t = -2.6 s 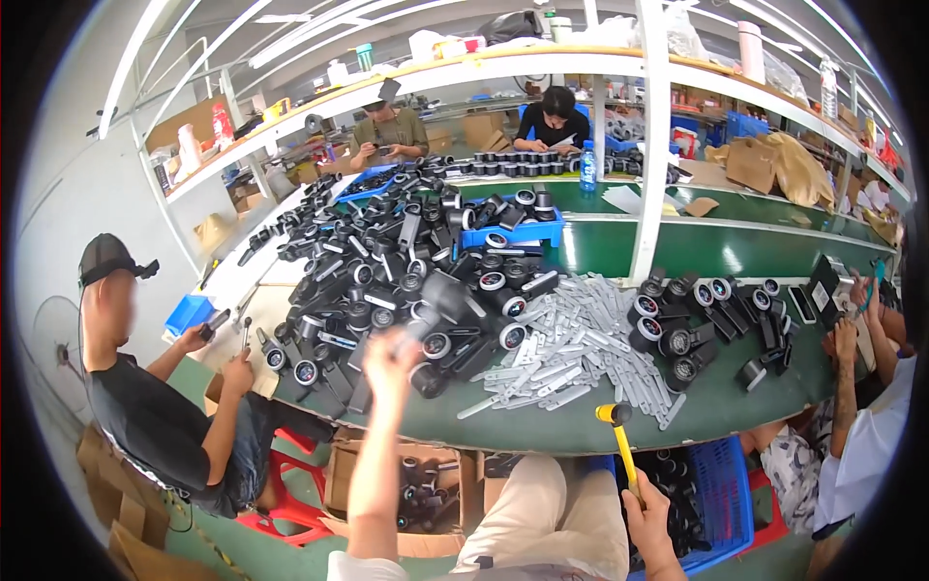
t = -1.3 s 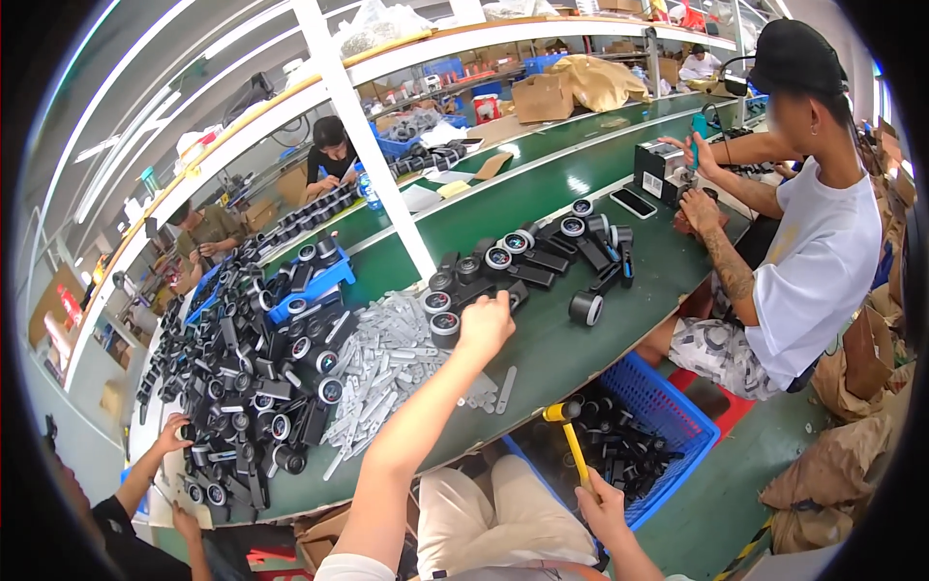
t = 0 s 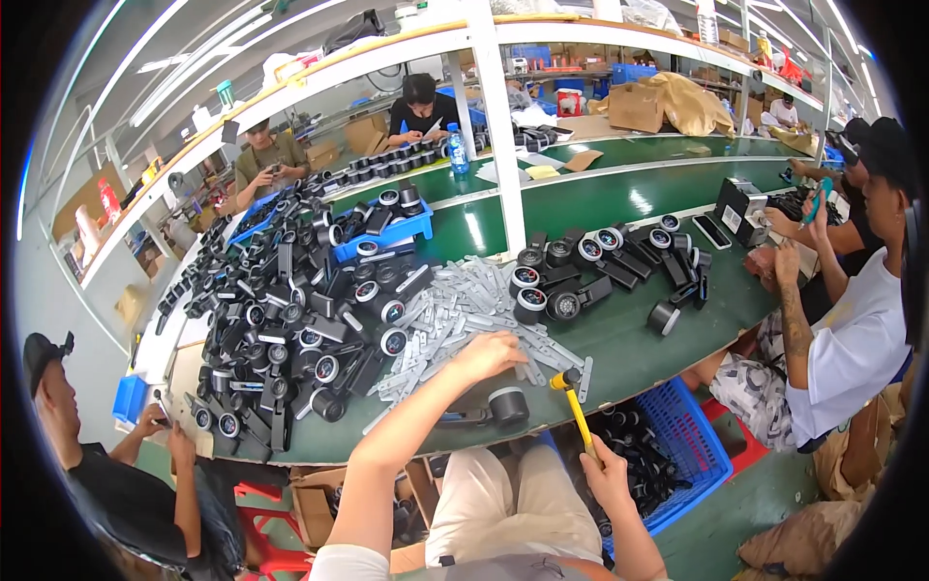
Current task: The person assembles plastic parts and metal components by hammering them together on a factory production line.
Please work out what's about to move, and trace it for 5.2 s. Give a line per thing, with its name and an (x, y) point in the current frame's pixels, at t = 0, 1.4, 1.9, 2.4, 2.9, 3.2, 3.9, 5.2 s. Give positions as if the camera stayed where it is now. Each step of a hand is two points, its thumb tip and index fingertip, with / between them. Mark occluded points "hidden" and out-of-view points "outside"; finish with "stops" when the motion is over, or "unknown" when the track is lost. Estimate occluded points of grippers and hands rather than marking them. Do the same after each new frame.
yellow-handled mallet: (578, 411) (562, 426) (557, 429) (530, 420) (526, 422) (511, 436) (489, 450) (488, 446)
black handheld fan body: (492, 410) (506, 401) (508, 401) (510, 402) (511, 402) (512, 404) (510, 404) (509, 395)
flat gray strip: (520, 366) (485, 410) (489, 411) (484, 414) (483, 415) (478, 421) (486, 417) (487, 410)
left hand: (514, 364)/(525, 357) (479, 418)/(482, 402) (483, 418)/(490, 405) (484, 417)/(480, 409) (486, 421)/(480, 410) (481, 432)/(470, 416) (475, 438)/(449, 402) (478, 431)/(450, 397)
right hand: (582, 458)/(589, 438) (565, 476)/(571, 452) (563, 482)/(570, 457) (549, 476)/(552, 446) (554, 468)/(554, 438) (543, 480)/(541, 452) (524, 485)/(519, 458) (522, 488)/(516, 463)

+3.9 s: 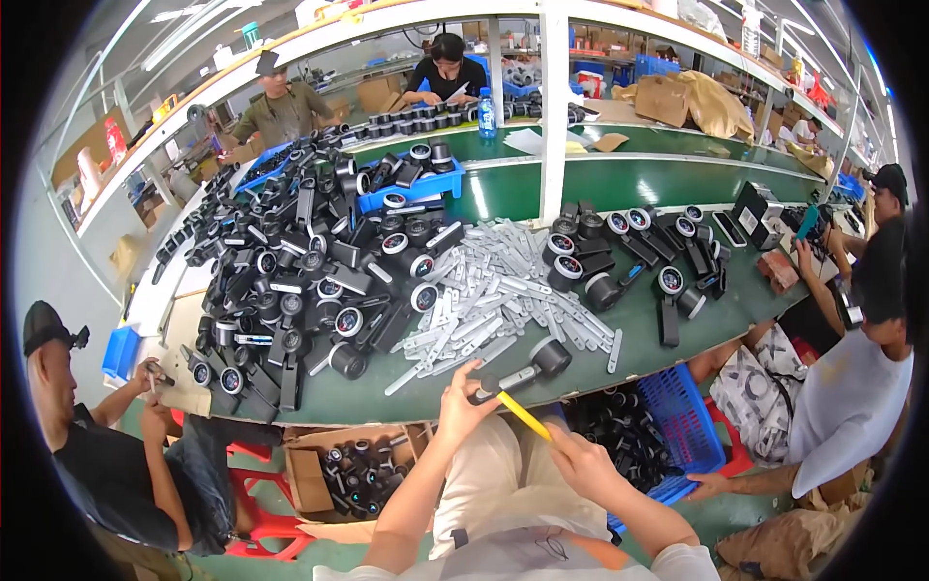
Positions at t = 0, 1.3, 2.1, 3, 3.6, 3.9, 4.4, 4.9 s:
yellow-handled mallet: (520, 413) (520, 408) (570, 394) (653, 408) (633, 409) (629, 386) (642, 380) (631, 392)
black handheld fan body: (533, 369) (533, 360) (412, 316) hidden hidden hidden hidden hidden
black handheld fan body: (669, 299) (669, 299) (669, 299) (666, 285) (597, 311) (522, 357) (534, 350) (534, 350)
flat gray strip: (512, 379) (515, 372) (392, 340) hidden hidden hidden hidden hidden
flat gray strip: (614, 352) (614, 352) (614, 352) (614, 352) (614, 352) (614, 352) (611, 357) (540, 328)
left hand: (500, 400)/(476, 361) (503, 393)/(478, 356) (394, 360)/(381, 343) (673, 330)/(642, 282) (551, 341)/(553, 325) (470, 377)/(477, 365) (603, 357)/(612, 357) (528, 331)/(531, 323)
right hand: (552, 451)/(550, 422) (550, 453)/(548, 427) (579, 445)/(583, 418) (636, 455)/(647, 433) (623, 455)/(635, 433) (626, 430)/(637, 409) (633, 428)/(645, 405) (623, 445)/(633, 420)

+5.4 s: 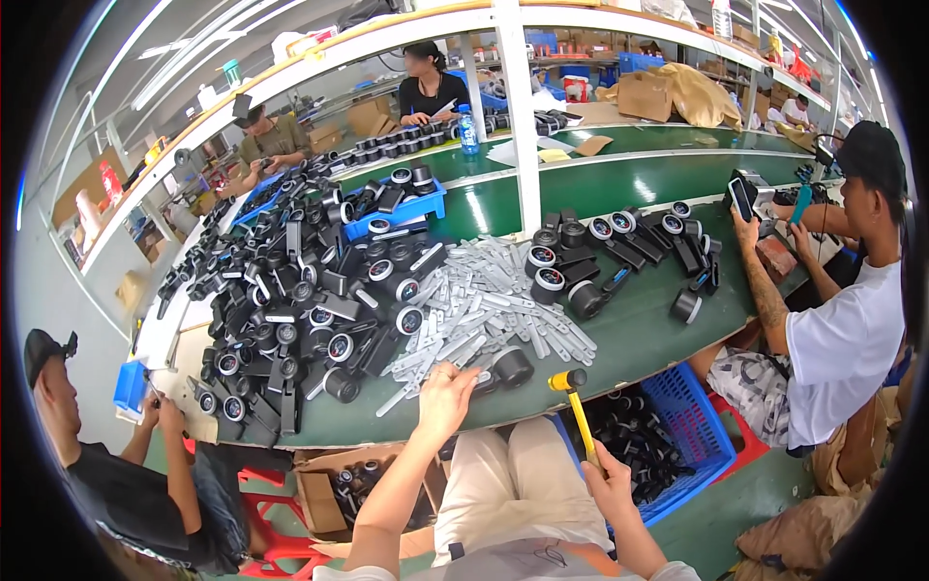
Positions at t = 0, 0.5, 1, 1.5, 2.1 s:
yellow-handled mallet: (578, 411) (535, 402) (524, 389) (516, 406) (498, 416)
left hand: (473, 382)/(477, 372) (483, 388)/(485, 376) (483, 388)/(481, 381) (484, 405)/(473, 388) (480, 408)/(460, 371)
right hand: (581, 468)/(589, 441) (554, 456)/(560, 429) (552, 437)/(551, 409) (548, 449)/(545, 421) (536, 454)/(531, 429)

